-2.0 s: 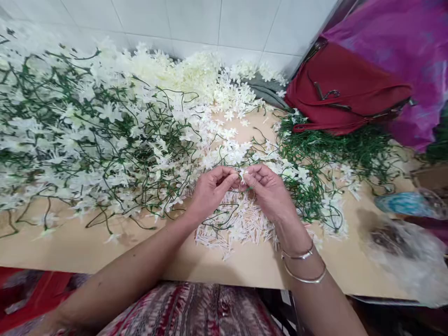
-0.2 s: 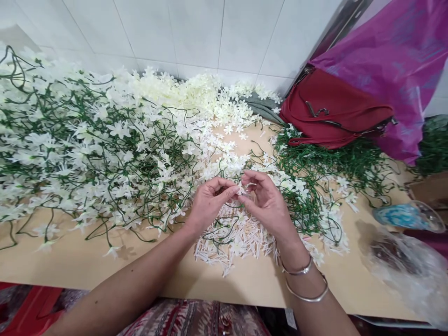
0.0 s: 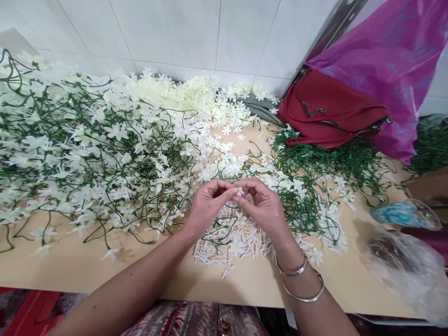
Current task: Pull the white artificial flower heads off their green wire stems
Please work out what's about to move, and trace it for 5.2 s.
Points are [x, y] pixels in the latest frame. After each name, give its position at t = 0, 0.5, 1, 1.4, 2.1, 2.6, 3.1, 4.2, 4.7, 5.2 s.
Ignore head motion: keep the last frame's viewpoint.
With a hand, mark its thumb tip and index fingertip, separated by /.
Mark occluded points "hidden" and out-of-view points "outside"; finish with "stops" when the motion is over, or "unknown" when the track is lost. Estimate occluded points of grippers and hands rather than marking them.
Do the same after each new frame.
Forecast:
white artificial flower head: [239, 191] [246, 190] [248, 190] [246, 192] [243, 195] [242, 193] [239, 191] [240, 189] [239, 187] hidden
green wire stem: [231, 201] [234, 192] [236, 192] [236, 193] [237, 192] [237, 191] [235, 191] [235, 191] [234, 191] [218, 190]
left hand: [238, 189]/[235, 192] [229, 179]/[234, 183] [235, 186]/[234, 187] [237, 188]/[236, 190] [238, 192]/[236, 195] [238, 189]/[236, 193] [238, 191]/[236, 194] [237, 191]/[236, 192] [237, 191]/[236, 194] [209, 171]/[214, 174]
right hand: [234, 197]/[235, 187] [244, 188]/[247, 187] [246, 188]/[249, 185] [243, 190]/[244, 190] [243, 195]/[243, 194] [239, 191]/[242, 190] [238, 192]/[242, 192] [240, 191]/[244, 191] [238, 192]/[242, 194] [253, 189]/[253, 192]

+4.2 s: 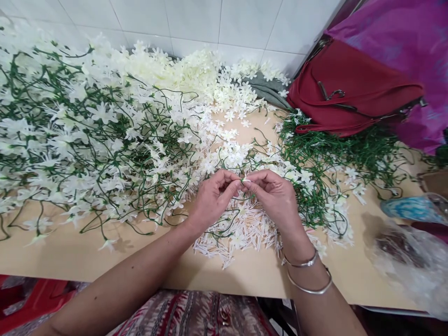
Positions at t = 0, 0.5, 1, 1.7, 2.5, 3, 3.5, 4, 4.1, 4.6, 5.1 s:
white artificial flower head: hidden hidden hidden hidden [247, 185] [247, 191] [253, 178] [242, 180] [239, 177] stops
green wire stem: [238, 182] [237, 182] [219, 181] [227, 176] [235, 193] hidden hidden hidden hidden hidden hidden
left hand: [240, 183]/[239, 184] [240, 182]/[238, 185] [209, 160]/[215, 163] [225, 173]/[229, 169] [240, 181]/[242, 181] [247, 184]/[244, 191] [249, 181]/[251, 192] [241, 182]/[234, 184] [240, 180]/[233, 174] [240, 179]/[236, 176] [236, 174]/[234, 171]
right hand: [243, 182]/[247, 182] [241, 183]/[245, 185] [257, 180]/[257, 183] [261, 179]/[261, 181] [242, 186]/[243, 180] [251, 192]/[249, 190] [259, 181]/[259, 183] [253, 184]/[245, 186] [265, 177]/[260, 176] [257, 182]/[259, 185] [248, 181]/[248, 184]

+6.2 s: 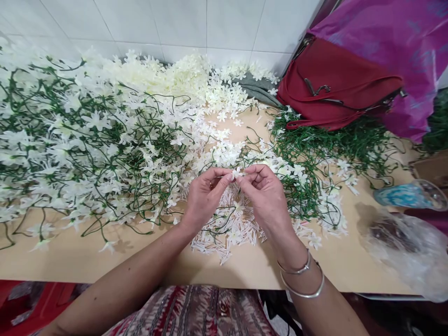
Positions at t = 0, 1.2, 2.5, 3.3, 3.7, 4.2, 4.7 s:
white artificial flower head: [236, 175] [230, 171] [233, 175] [234, 173] [236, 173] [240, 173] [260, 170]
left hand: [233, 176]/[233, 175] [230, 173]/[226, 171] [234, 178]/[234, 174] [233, 177]/[232, 174] [233, 179]/[236, 177] [217, 165]/[219, 160] [223, 177]/[222, 175]
right hand: [237, 177]/[247, 172] [247, 173]/[252, 167] [236, 177]/[240, 180] [237, 178]/[239, 180] [235, 177]/[239, 180] [243, 175]/[258, 179] [262, 169]/[278, 172]

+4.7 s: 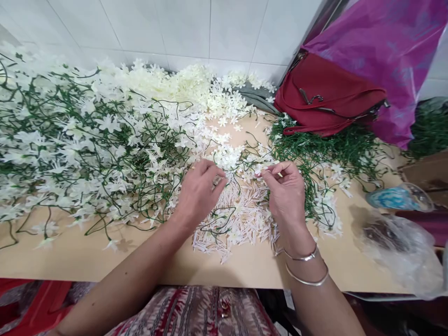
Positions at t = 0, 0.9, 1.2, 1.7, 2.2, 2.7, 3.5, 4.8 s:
white artificial flower head: [259, 172] [255, 174] [244, 178] [240, 179] [236, 181] [240, 180] hidden hidden
green wire stem: [225, 181] [235, 179] [234, 180] [234, 184] [231, 185] [234, 186] [222, 176] [231, 173]
left hand: [224, 179]/[223, 176] [232, 175]/[233, 176] [233, 176]/[234, 181] [237, 180]/[234, 184] [235, 179]/[232, 185] [237, 179]/[236, 187] [180, 142]/[159, 117] [234, 178]/[236, 181]
right hand: [261, 171]/[276, 174] [254, 178]/[266, 176] [244, 182]/[255, 180] [239, 181]/[249, 180] [235, 182]/[248, 184] [242, 180]/[244, 176] [271, 164]/[270, 162] [246, 179]/[254, 173]

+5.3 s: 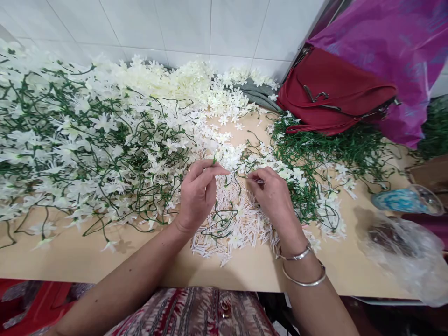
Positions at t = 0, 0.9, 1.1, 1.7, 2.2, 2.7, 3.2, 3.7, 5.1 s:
white artificial flower head: [248, 176] [230, 176] [227, 171] [230, 172] [235, 176] [238, 174] [247, 173] [257, 175] [242, 184]
left hand: [215, 172]/[229, 172] [229, 175]/[232, 174] [223, 171]/[227, 167] [228, 172]/[226, 170] [236, 177]/[236, 175] [236, 180]/[238, 177] [234, 177]/[240, 172] [238, 182]/[241, 180] [234, 186]/[235, 194]
right hand: [250, 181]/[247, 180] [244, 179]/[241, 182] [247, 180]/[246, 182] [254, 174]/[258, 171] [243, 177]/[242, 177] [241, 177]/[240, 180] [247, 175]/[260, 173] [257, 176]/[268, 174] [241, 184]/[253, 184]

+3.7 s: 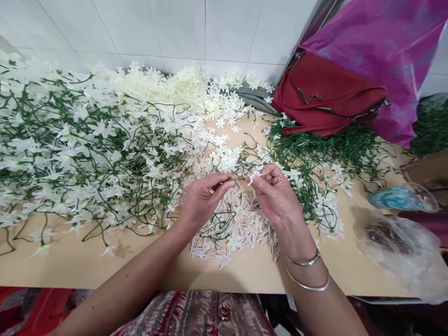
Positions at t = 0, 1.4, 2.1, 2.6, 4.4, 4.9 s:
white artificial flower head: [253, 176] [239, 186] [235, 187] [234, 188] hidden hidden
green wire stem: [234, 177] [232, 185] [230, 188] [228, 188] hidden hidden
left hand: [235, 184]/[238, 182] [231, 188]/[233, 196] [230, 190]/[227, 200] [231, 189]/[228, 198] [89, 107]/[94, 116] [227, 163]/[236, 157]
right hand: [252, 177]/[264, 176] [238, 186]/[250, 185] [233, 187]/[247, 187] [231, 188]/[244, 187] [241, 180]/[240, 183] [241, 181]/[238, 185]

